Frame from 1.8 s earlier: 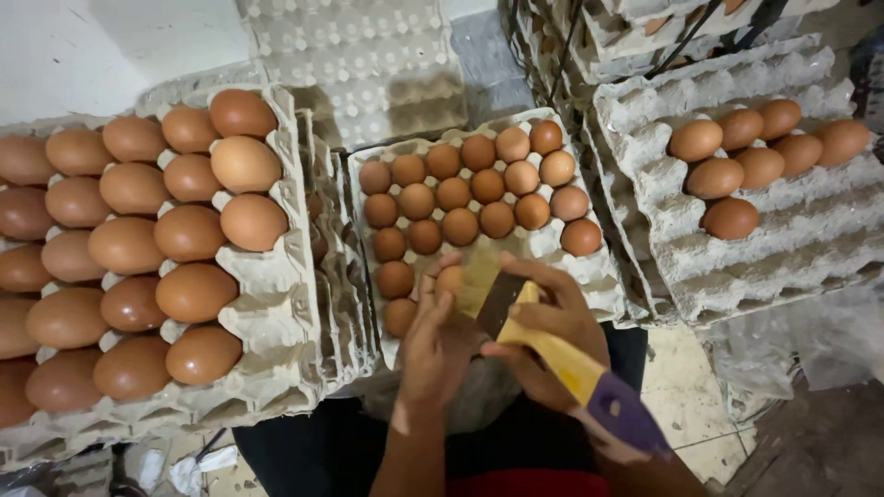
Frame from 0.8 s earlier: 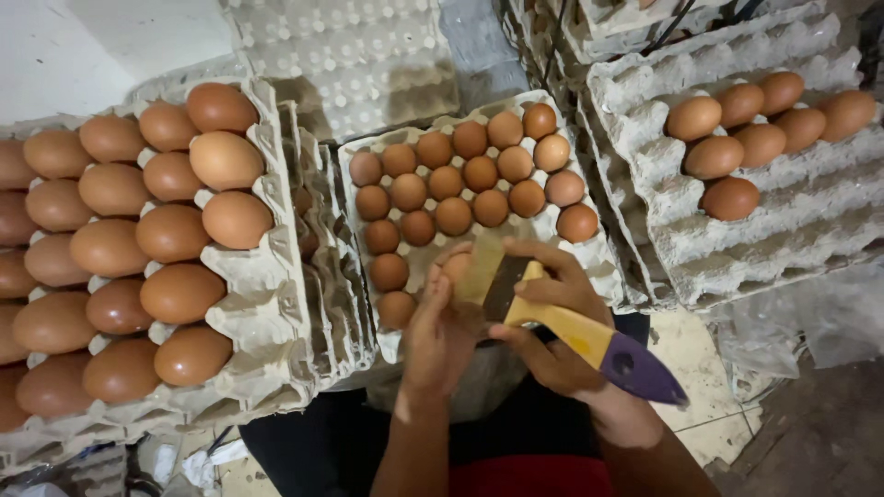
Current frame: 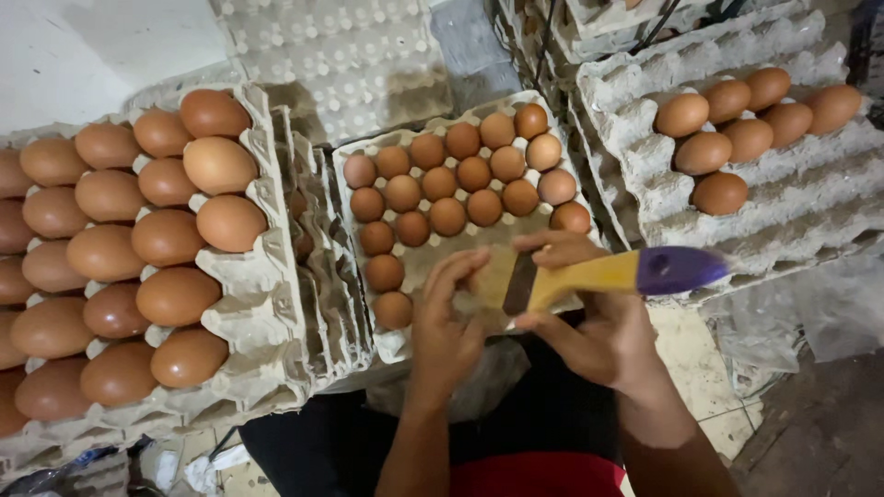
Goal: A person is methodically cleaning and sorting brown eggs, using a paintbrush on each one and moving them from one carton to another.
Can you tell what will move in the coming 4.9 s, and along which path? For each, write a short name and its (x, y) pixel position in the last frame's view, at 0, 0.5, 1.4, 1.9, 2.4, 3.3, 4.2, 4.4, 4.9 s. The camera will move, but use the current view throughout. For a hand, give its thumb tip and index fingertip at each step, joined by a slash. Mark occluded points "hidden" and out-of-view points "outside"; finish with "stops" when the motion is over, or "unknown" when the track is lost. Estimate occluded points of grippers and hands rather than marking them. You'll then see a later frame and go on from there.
paintbrush with yellow and purple handle: (583, 276) (588, 309) (569, 337) (610, 262) (545, 287) (843, 130) (558, 211) (559, 210) (521, 276)
brown egg: (470, 280) (462, 280) (460, 276) (465, 294) (489, 297) (811, 164) stops
brown egg: (569, 220) (569, 220) (569, 220) (569, 220) (569, 220) (569, 220) (569, 222) (570, 221) (474, 281)
left hand: (496, 301)/(484, 251) (453, 285)/(465, 248) (427, 279)/(452, 252) (448, 298)/(451, 257) (499, 321)/(469, 273) (460, 300)/(454, 267) (455, 305)/(451, 277) (459, 304)/(453, 276) (458, 291)/(467, 263)
right hand: (507, 321)/(541, 265) (497, 349)/(526, 302) (497, 356)/(522, 327) (545, 277)/(575, 276) (491, 314)/(497, 269) (794, 178)/(854, 146) (541, 231)/(588, 220) (550, 231)/(587, 216) (480, 307)/(498, 244)

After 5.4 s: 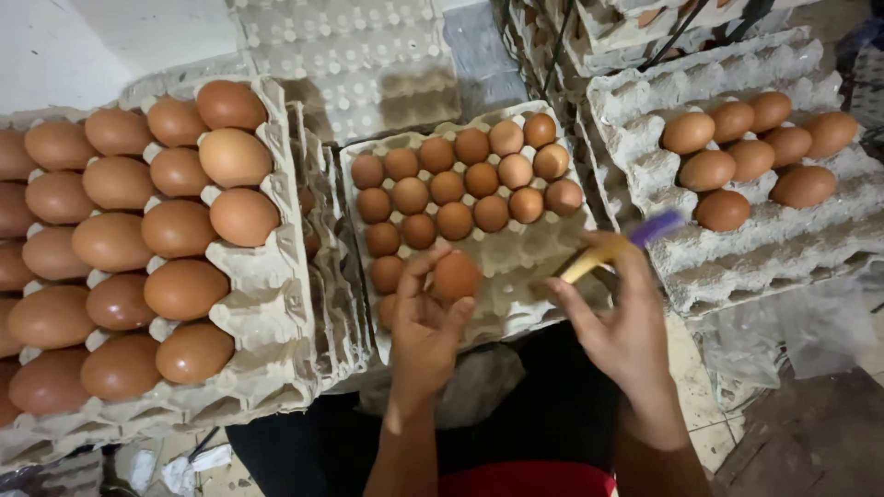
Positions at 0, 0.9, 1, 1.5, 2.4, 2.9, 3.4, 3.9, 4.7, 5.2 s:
paintbrush with yellow and purple handle: (594, 258) (654, 292) (614, 347) (579, 338) (604, 295) (584, 310) (609, 324) (573, 349) (600, 318) (587, 282)
brown egg: (454, 277) (486, 292) (469, 295) (466, 282) (475, 282) (478, 289) (469, 284) (465, 285) (473, 290) (497, 295)
left hand: (468, 295)/(442, 248) (479, 310)/(472, 260) (460, 308)/(476, 263) (439, 281)/(471, 251) (472, 302)/(466, 252) (484, 322)/(484, 263) (447, 292)/(473, 260) (437, 287)/(466, 259) (440, 285)/(471, 258) (494, 313)/(471, 278)
right hand: (554, 280)/(590, 243) (554, 309)/(596, 260) (529, 374)/(551, 317) (507, 335)/(541, 292) (525, 329)/(553, 271) (513, 347)/(535, 287) (525, 347)/(556, 294) (507, 366)/(522, 314) (529, 321)/(556, 285) (530, 301)/(535, 294)

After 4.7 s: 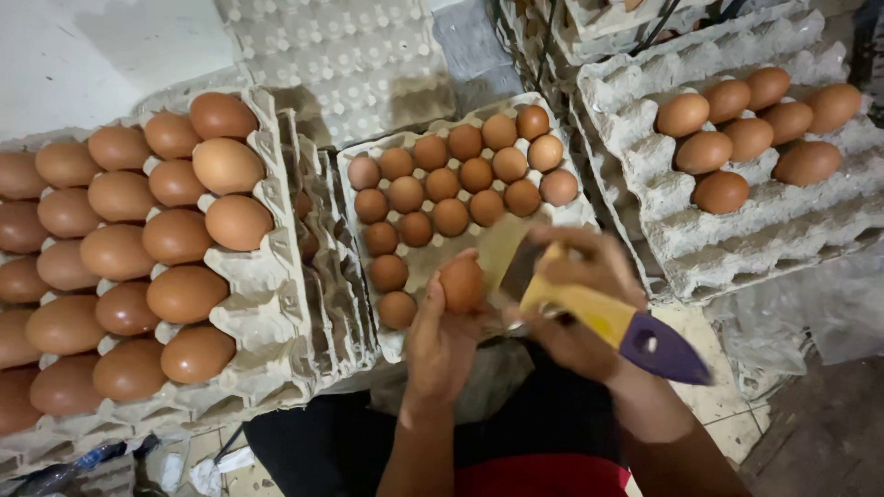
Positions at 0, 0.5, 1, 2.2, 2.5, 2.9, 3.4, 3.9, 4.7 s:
paintbrush with yellow and purple handle: (587, 306) (577, 272) (572, 287) outside (736, 156) (517, 214) (513, 226) (525, 241) (610, 298)
brown egg: (461, 284) (481, 288) (514, 298) (871, 143) (848, 147) stops
brown egg: (522, 197) (522, 197) (522, 197) (522, 197) (522, 197) (524, 198) (511, 218) (431, 276) (458, 281)
left hand: (434, 282)/(465, 254) (485, 306)/(462, 274) (502, 343)/(456, 269) (445, 301)/(446, 270) (434, 296)/(433, 268) (428, 304)/(426, 275) (439, 299)/(418, 262) (429, 285)/(424, 256) (482, 301)/(456, 272)
right hand: (516, 312)/(543, 275) (521, 293)/(527, 286) (528, 313)/(511, 274) (860, 139)/outside unknown

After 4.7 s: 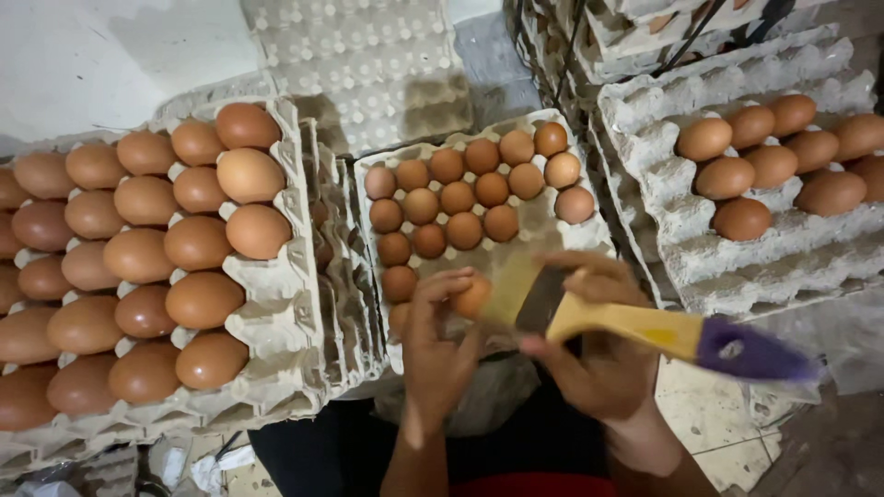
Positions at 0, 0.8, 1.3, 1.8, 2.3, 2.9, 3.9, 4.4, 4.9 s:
paintbrush with yellow and purple handle: (628, 324) (573, 355) (542, 373) (559, 376) (577, 362) (558, 370) (601, 292) (560, 311) (876, 320)
brown egg: (471, 295) (450, 306) (443, 295) (449, 297) (455, 296) (450, 295) (483, 307) (494, 315) (791, 275)
left hand: (495, 317)/(470, 286) (424, 300)/(460, 276) (430, 301)/(446, 267) (434, 302)/(462, 280) (450, 307)/(458, 272) (426, 295)/(456, 270) (513, 327)/(493, 278) (510, 340)/(482, 301) (516, 341)/(484, 287)
right hand: (522, 335)/(563, 286) (491, 346)/(529, 314) (479, 388)/(501, 342) (482, 385)/(504, 347) (493, 362)/(528, 328) (489, 384)/(507, 343) (518, 316)/(565, 275) (512, 327)/(529, 292) (773, 297)/(836, 260)

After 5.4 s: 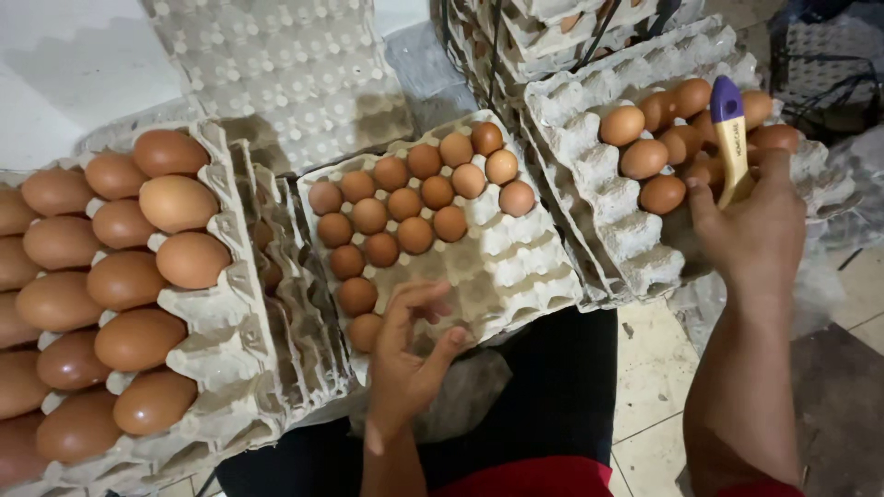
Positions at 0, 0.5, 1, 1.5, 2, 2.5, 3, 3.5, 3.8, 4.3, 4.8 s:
paintbrush with yellow and purple handle: (733, 159) (736, 156) (502, 178) (500, 171) (447, 280) (489, 253) (523, 284) (550, 279) (511, 330) (496, 370) (511, 343)
brown egg: (517, 199) (517, 199) (515, 197) (513, 195) (435, 310) (392, 295) (415, 295) (411, 296) (403, 300) (400, 307) (407, 299)
left hand: (460, 326)/(447, 288) (454, 325)/(446, 290) (455, 329)/(445, 294) (437, 326)/(426, 289) (445, 315)/(436, 285) (418, 309)/(377, 276) (436, 308)/(409, 271) (418, 313)/(404, 269) (383, 309)/(399, 271) (381, 307)/(400, 271) (389, 305)/(412, 272)
right hand: (697, 180)/(740, 162) (700, 182)/(735, 170) (497, 211)/(521, 180) (493, 196)/(515, 183) (437, 312)/(445, 284) (463, 284)/(483, 251) (447, 320)/(476, 263) (460, 323)/(482, 268) (437, 358)/(454, 302) (433, 380)/(429, 337) (445, 360)/(456, 311)

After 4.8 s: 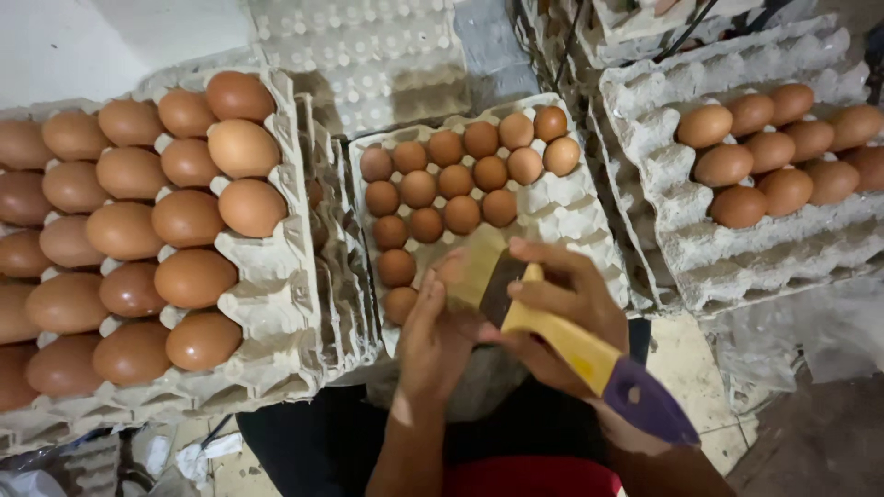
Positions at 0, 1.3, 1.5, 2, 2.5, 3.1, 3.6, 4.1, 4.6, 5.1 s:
paintbrush with yellow and purple handle: (564, 338) (617, 260) (566, 355) (578, 338) (589, 299) (545, 292) outside outside outside outside
brown egg: (450, 277) (469, 278) (449, 284) (451, 289) (455, 288) (499, 297) (810, 239) outside outside outside
left hand: (432, 281)/(459, 251) (465, 295)/(454, 249) (436, 292)/(447, 248) (425, 285)/(451, 264) (432, 283)/(456, 254) (503, 316)/(485, 288) (471, 306)/(438, 260) (466, 298)/(452, 265) (471, 299)/(457, 267) (457, 299)/(446, 269)
right hand: (489, 345)/(509, 297) (522, 274)/(559, 244) (497, 373)/(510, 313) (498, 356)/(516, 304) (515, 291)/(551, 260) (497, 317)/(507, 271) (813, 261)/outside outside outside outside

